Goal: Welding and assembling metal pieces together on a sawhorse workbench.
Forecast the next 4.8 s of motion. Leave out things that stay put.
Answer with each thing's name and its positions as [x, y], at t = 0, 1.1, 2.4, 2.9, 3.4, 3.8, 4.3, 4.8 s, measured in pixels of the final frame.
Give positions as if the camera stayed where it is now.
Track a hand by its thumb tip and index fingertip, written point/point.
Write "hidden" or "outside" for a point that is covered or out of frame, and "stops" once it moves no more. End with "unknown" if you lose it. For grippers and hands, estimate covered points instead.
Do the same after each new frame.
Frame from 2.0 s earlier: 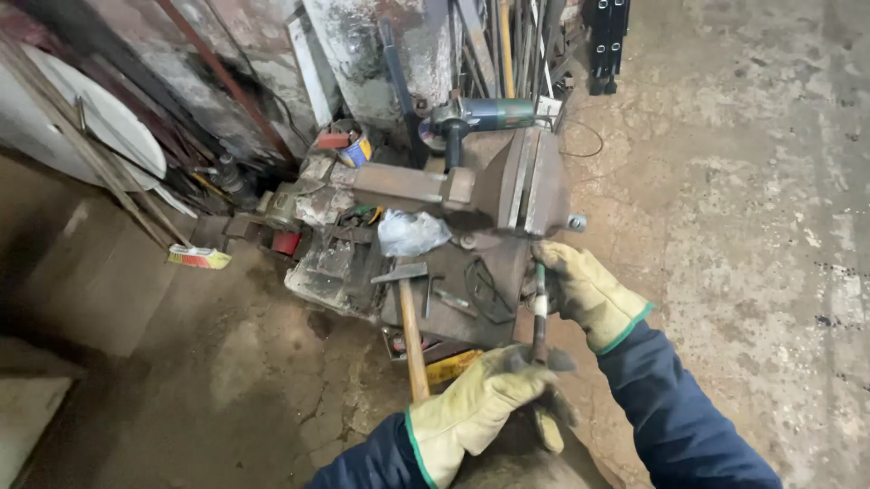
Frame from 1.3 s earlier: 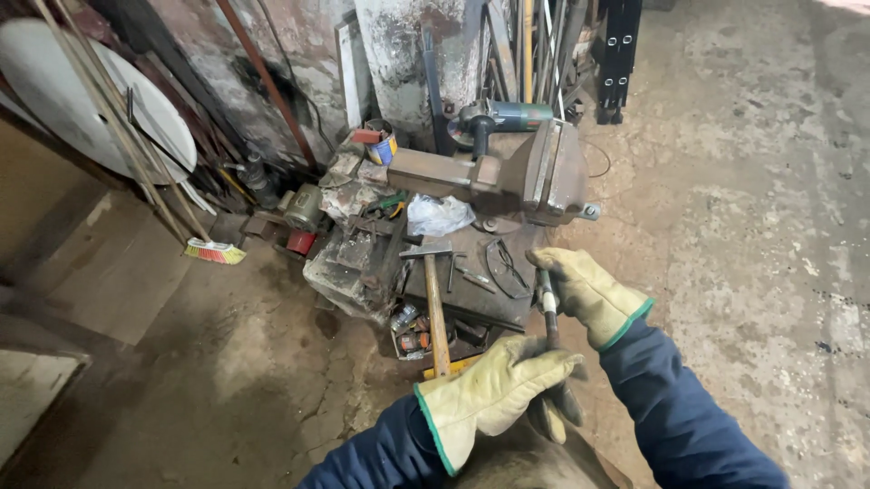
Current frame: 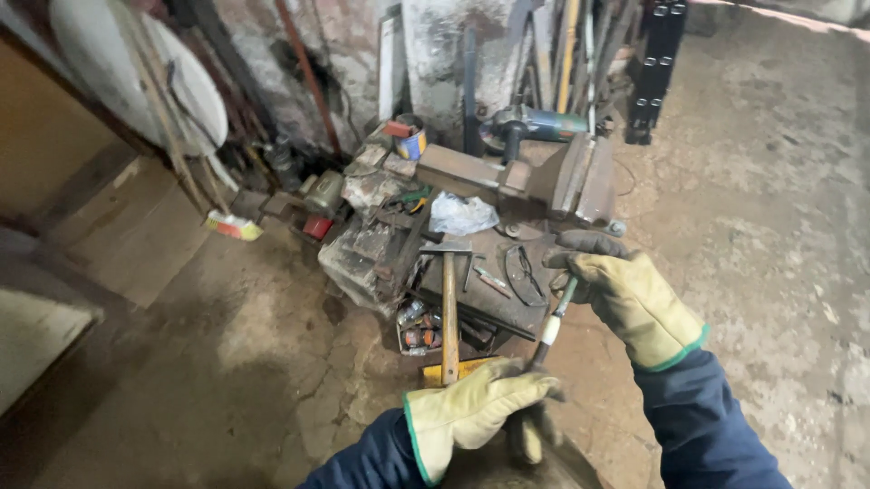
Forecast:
metal rod with white band and green end: [551, 330] [564, 380] outside outside outside outside hidden hidden
left hand: [543, 381]/[560, 394] [599, 402]/[596, 394] outside/[850, 482] outside unknown
right hand: [582, 255]/[566, 239] [538, 332]/[490, 335] outside outside outside outside unknown

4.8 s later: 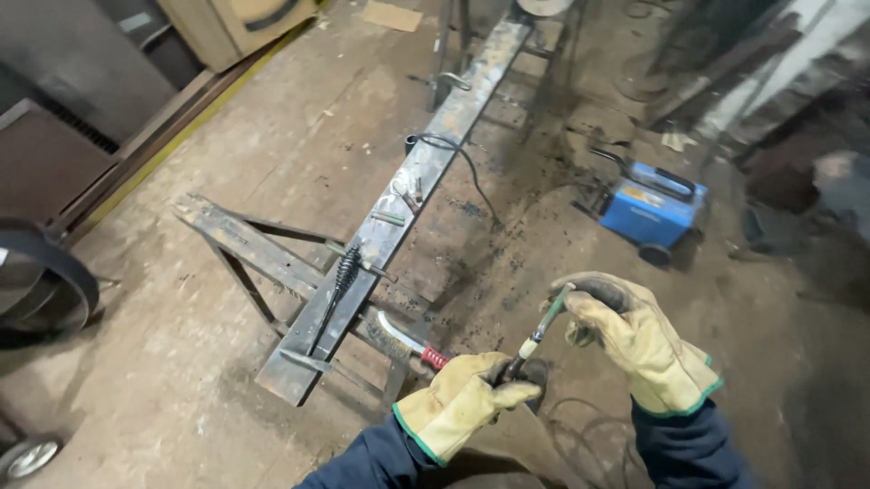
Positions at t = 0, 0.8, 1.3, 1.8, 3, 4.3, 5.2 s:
metal rod with white band and green end: [530, 346] [604, 233] [569, 188] [544, 147] [456, 117] [443, 115] [451, 137]
metal C-clamp: [451, 83] [451, 83] [451, 83] [451, 83] [451, 83] [451, 83] [405, 85]
left hand: [531, 396]/[517, 392] [610, 278]/[588, 289] [574, 223]/[570, 240] [549, 182]/[549, 201] [438, 106]/[431, 102] [421, 87]/[413, 87] [390, 101]/[391, 109]
right hand: [576, 301]/[559, 291] [626, 181]/[609, 182] [582, 142]/[574, 145] [552, 107]/[543, 108] [488, 143]/[486, 152] [479, 155]/[475, 165] [481, 154]/[479, 162]

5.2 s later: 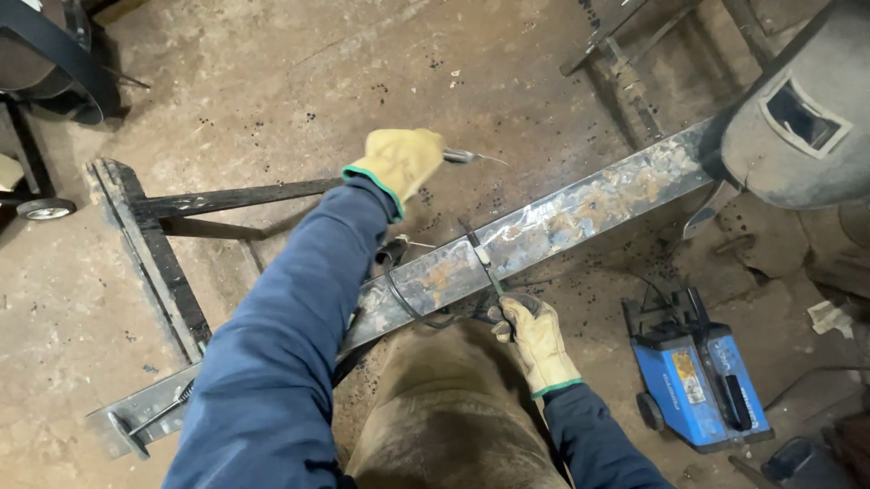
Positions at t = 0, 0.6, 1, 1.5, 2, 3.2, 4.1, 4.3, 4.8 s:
metal C-clamp: [455, 156] [451, 248] [476, 249] [480, 246] [473, 243] [476, 248] [473, 240] stops
left hand: [427, 158]/[426, 162] [422, 247]/[425, 240] [452, 254]/[451, 245] [456, 248]/[453, 247] [448, 252]/[448, 241] [448, 241]/[447, 237] [447, 241]/[449, 240] [448, 239]/[449, 240] [450, 233]/[447, 238]
right hand: [508, 300]/[501, 301] [509, 299]/[502, 299] [508, 298]/[502, 299] [507, 297]/[502, 296] [527, 291]/[515, 294] [501, 288]/[508, 259] [493, 248]/[490, 221] [497, 241]/[494, 216] [510, 246]/[509, 226]

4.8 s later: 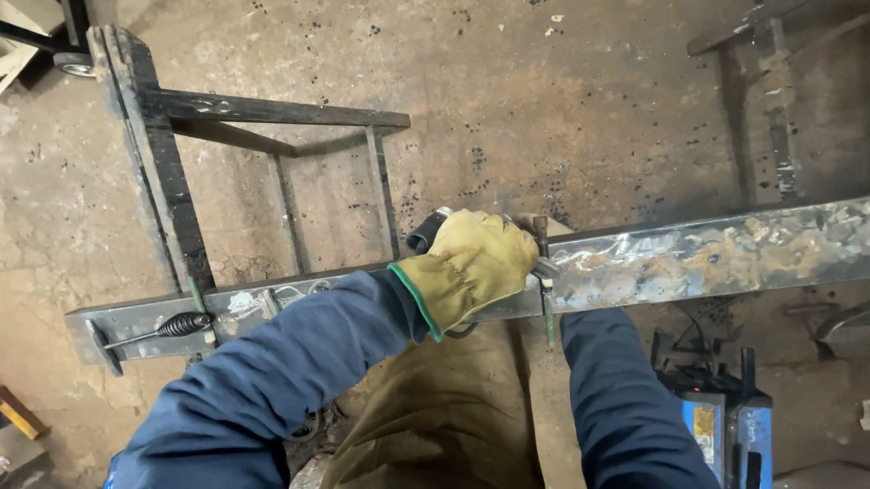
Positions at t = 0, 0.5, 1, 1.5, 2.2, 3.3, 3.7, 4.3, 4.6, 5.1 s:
metal C-clamp: [542, 266] [540, 265] [510, 257] stops
welding electrode holder with cable: [427, 231] [427, 231] [427, 231] [417, 233] [439, 375] [383, 447] [375, 432] [439, 406] [422, 417] [448, 401]
gray handheld welding shield: outside outside outside outside outside outside [598, 486] outside outside outside
left hand: [515, 264]/[510, 263] [512, 263]/[509, 257] [438, 200]/[428, 192] [422, 228]/[402, 239] [418, 378]/[409, 338] [406, 401]/[412, 353] [406, 396]/[418, 345] [413, 393]/[408, 351] [409, 402]/[408, 359] [418, 398]/[413, 357]
right hand: [568, 260]/[575, 237] [569, 269]/[575, 248] [689, 316]/[699, 309] [805, 273]/[782, 268] [727, 458]/[692, 449] [505, 481]/[505, 470] [500, 482]/[497, 468] outside [516, 484]/[510, 476] outside

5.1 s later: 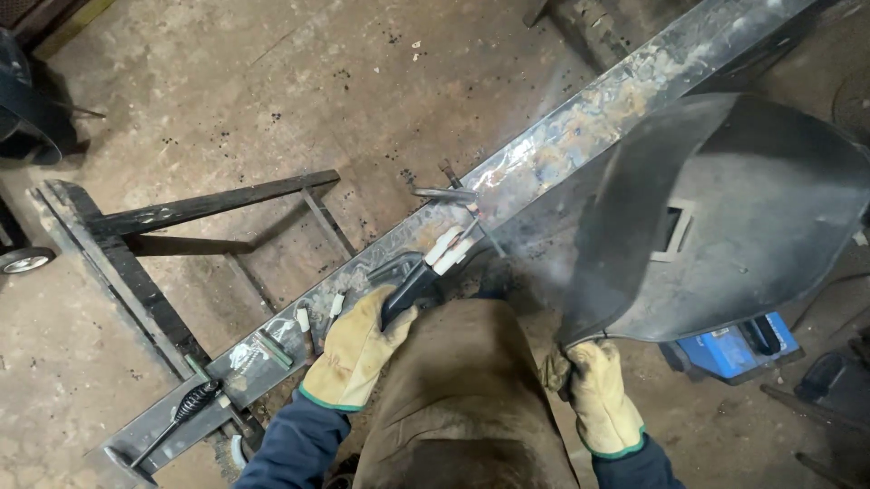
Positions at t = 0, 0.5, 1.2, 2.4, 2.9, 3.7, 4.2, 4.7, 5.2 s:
metal C-clamp: [446, 196] [446, 196] [446, 196] [446, 196] [446, 196] [433, 174] [448, 174] [448, 167] [427, 151]
welding electrode holder with cable: [421, 277] [394, 313] hidden [395, 269] [320, 203] [316, 212] stops
gray handheld welding shield: [707, 224] [574, 254] [548, 259] [618, 214] [742, 22] outside stops
left hand: [411, 315]/[392, 287] [408, 314]/[399, 287] [400, 295]/[389, 273] [403, 303]/[385, 281] [339, 232]/[331, 249] [427, 173]/[403, 165] [419, 146]/[416, 125] [431, 160]/[421, 151] [415, 150]/[410, 143]
right hand: [576, 338]/[569, 366] [533, 366]/[528, 363] [520, 365]/[519, 362] [546, 336]/[540, 335] [640, 119]/[629, 129] [470, 191]/[481, 163] [446, 153]/[446, 130] [443, 151]/[435, 113] [485, 194]/[485, 185]

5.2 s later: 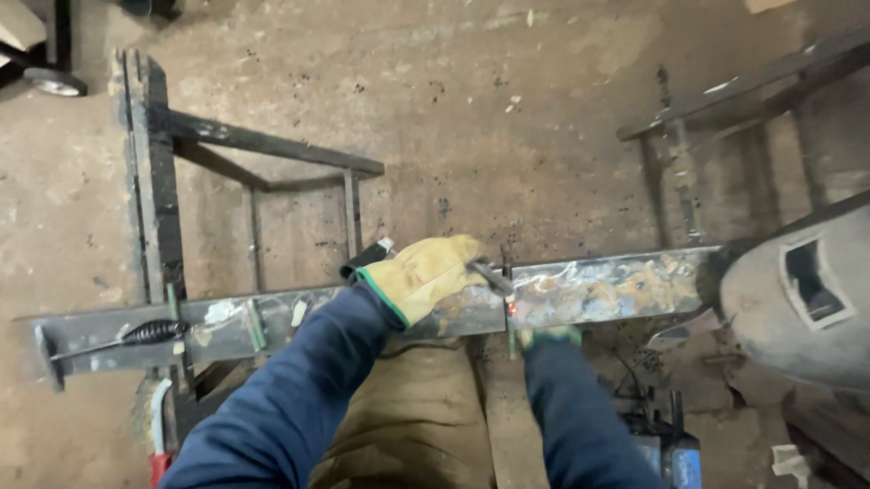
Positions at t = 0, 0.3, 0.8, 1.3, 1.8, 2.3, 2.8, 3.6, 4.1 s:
metal rod with white band and green end: [510, 302] [519, 295] [536, 314] [401, 389] [205, 452] [134, 450] [155, 415] [208, 404] [211, 407]
metal C-clamp: [491, 276] [479, 288] [477, 300] [426, 292] stops
chipping hammer with spring handle: [121, 342] [121, 342] [121, 342] [121, 342] [121, 342] [64, 338] [191, 414] [183, 448] [244, 403]
left hand: [482, 279]/[481, 261] [463, 284]/[472, 261] [462, 314]/[452, 268] [344, 436]/[335, 418] [222, 472]/[243, 470] [155, 479]/[171, 480] [164, 447]/[183, 434] [215, 440]/[225, 428] [215, 440]/[206, 432]
right hand: [512, 304]/[516, 293] [539, 354]/[512, 343] [560, 379]/[557, 367] [508, 396]/[510, 388] [253, 400]/[273, 369] [104, 344]/[115, 327] [245, 430]/[240, 425] [246, 456]/[206, 431] [284, 393]/[273, 387]

